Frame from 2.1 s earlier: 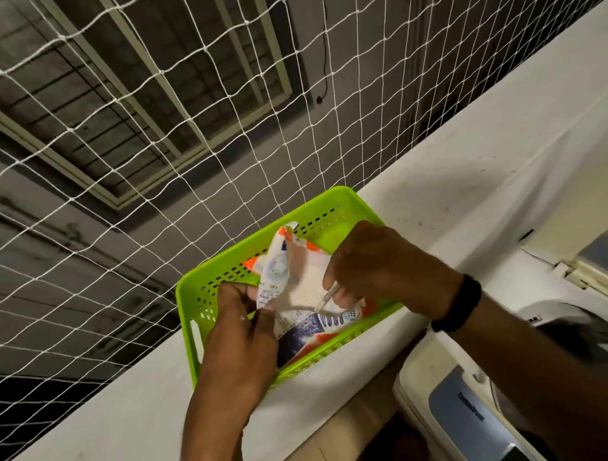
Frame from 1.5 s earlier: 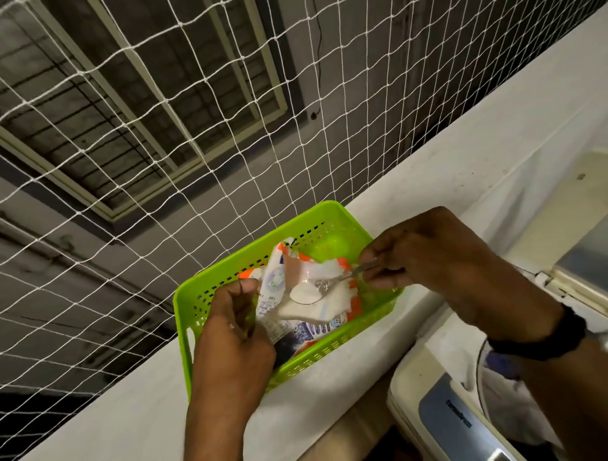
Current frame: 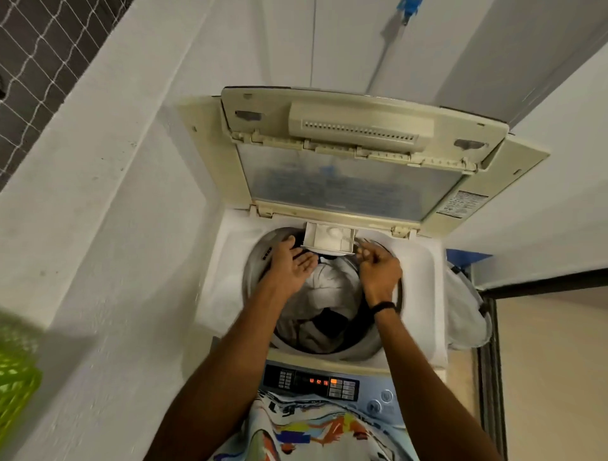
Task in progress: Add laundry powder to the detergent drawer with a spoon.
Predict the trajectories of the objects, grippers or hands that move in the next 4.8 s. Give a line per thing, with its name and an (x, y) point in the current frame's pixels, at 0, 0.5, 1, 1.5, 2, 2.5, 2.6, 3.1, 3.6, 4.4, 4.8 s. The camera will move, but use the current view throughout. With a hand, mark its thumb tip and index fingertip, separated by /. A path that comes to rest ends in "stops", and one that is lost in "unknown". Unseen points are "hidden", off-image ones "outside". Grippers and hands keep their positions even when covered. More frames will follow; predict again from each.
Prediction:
metal spoon: (351, 241) (347, 245) (324, 231) (221, 247) outside outside outside outside outside outside outside
left hand: (297, 237)/(310, 248) (299, 236)/(315, 247) (252, 211)/(267, 216) (28, 262)/(36, 230) unknown
right hand: (366, 259)/(359, 245) (359, 266)/(351, 244) (344, 248)/(339, 237) (270, 260)/(255, 249) outside outside outside outside outside outside outside

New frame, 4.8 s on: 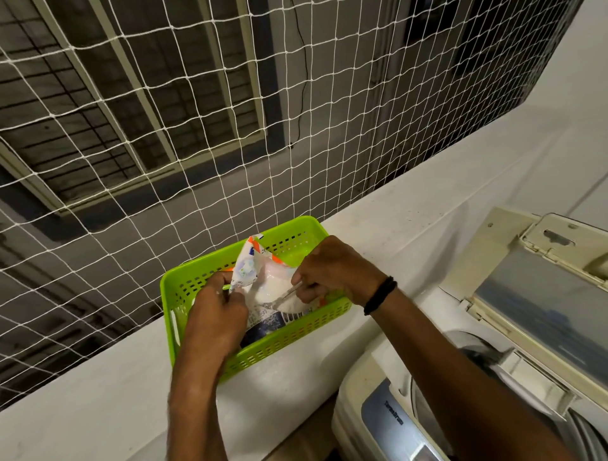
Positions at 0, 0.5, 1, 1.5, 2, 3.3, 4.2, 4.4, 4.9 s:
metal spoon: (289, 294) (310, 274) (312, 274) (403, 288) (567, 371) (560, 405) (562, 377) (523, 334) (343, 271)
white and orange laundry powder packet: (270, 293) (281, 291) (282, 292) (273, 288) stops
left hand: (240, 287)/(252, 274) (248, 285)/(256, 275) (252, 279)/(256, 267) (339, 248)/(340, 233) (516, 319)/(522, 310) (516, 358)/(521, 383) (510, 318)/(514, 337) (485, 275)/(488, 285) (265, 245)/(270, 245)
right hand: (306, 273)/(303, 279) (340, 260)/(329, 267) (354, 261)/(341, 266) (457, 297)/(439, 293) outside/(607, 397) (573, 434)/(565, 408) (581, 402)/(576, 393) (539, 355)/(529, 344) (379, 262)/(364, 258)

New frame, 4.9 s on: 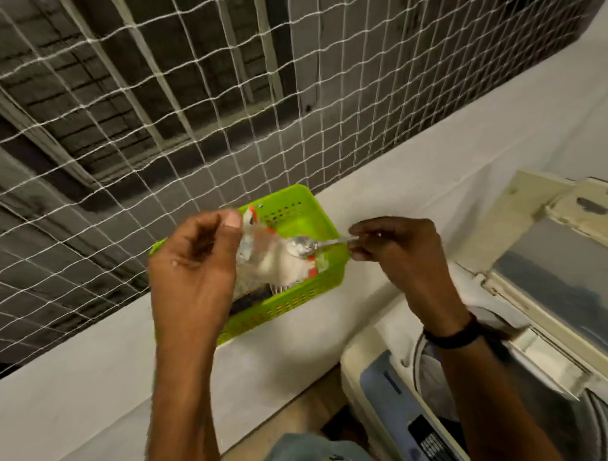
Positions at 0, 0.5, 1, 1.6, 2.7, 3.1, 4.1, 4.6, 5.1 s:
metal spoon: (329, 243) (278, 238) (260, 249) (275, 269) (319, 238) (440, 262) outside (597, 388) (593, 390)
white and orange laundry powder packet: (268, 264) (267, 269) (251, 275) (256, 268) (269, 261) stops
left hand: (234, 216)/(240, 216) (238, 241)/(225, 245) (216, 249)/(219, 232) (234, 246)/(233, 248) (249, 215)/(238, 208) (401, 204)/(396, 197) (530, 330)/(528, 356) (515, 320)/(539, 366) (521, 340)/(533, 364)
right hand: (368, 234)/(352, 230) (291, 222)/(284, 220) (276, 235)/(265, 235) (271, 248)/(283, 250) (366, 225)/(350, 227) (503, 282)/(484, 270) outside outside (602, 424)/(607, 412)

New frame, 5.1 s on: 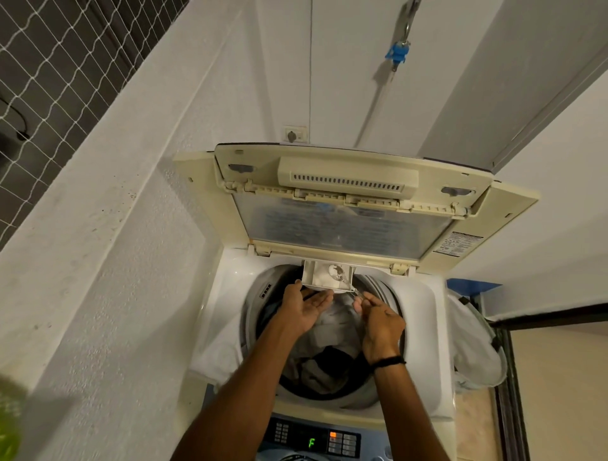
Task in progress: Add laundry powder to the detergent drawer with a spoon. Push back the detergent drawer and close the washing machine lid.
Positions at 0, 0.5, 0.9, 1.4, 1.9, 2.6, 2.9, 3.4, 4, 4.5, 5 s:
metal spoon: (349, 286) (283, 275) outside outside outside hidden hidden hidden hidden hidden hidden
left hand: (301, 280)/(320, 288) (226, 275)/(246, 278) outside outside outside (227, 301)/(225, 290) (305, 288)/(307, 291) (315, 281)/(315, 284) (317, 267)/(317, 269) stops
right hand: (362, 306)/(361, 295) (315, 296)/(305, 284) (86, 346)/(44, 357) outside outside (307, 285)/(313, 287) (336, 288)/(349, 294) (337, 288)/(345, 286) (339, 273)/(343, 276) stops

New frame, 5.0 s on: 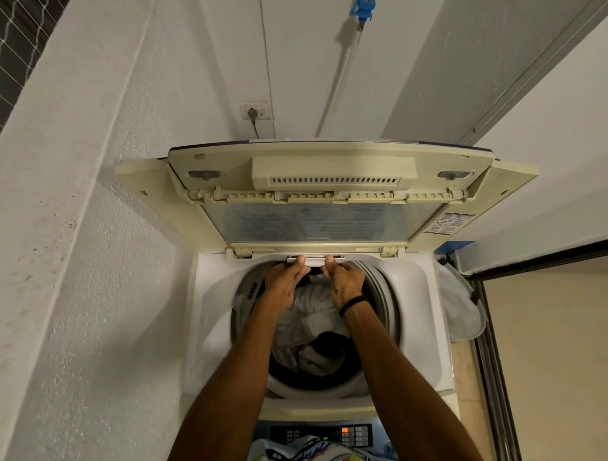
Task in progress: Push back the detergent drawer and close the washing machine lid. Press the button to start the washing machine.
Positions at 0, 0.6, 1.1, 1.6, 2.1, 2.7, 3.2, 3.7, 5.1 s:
folding washing machine lid: (323, 199) (323, 199) (323, 199) (324, 204) (326, 291) (322, 324) stops
left hand: (304, 259)/(305, 262) (307, 258)/(306, 264) (286, 239)/(281, 229) (301, 151)/(275, 150) (310, 342)/(280, 323) (303, 428)/(290, 412) outside/(272, 415) outside/(260, 453) outside/(260, 451)
right hand: (326, 260)/(330, 263) (318, 260)/(324, 263) (316, 259)/(317, 265) (340, 146)/(361, 155) (331, 355)/(368, 334) (328, 420)/(337, 411) (373, 444)/(365, 413) outside outside

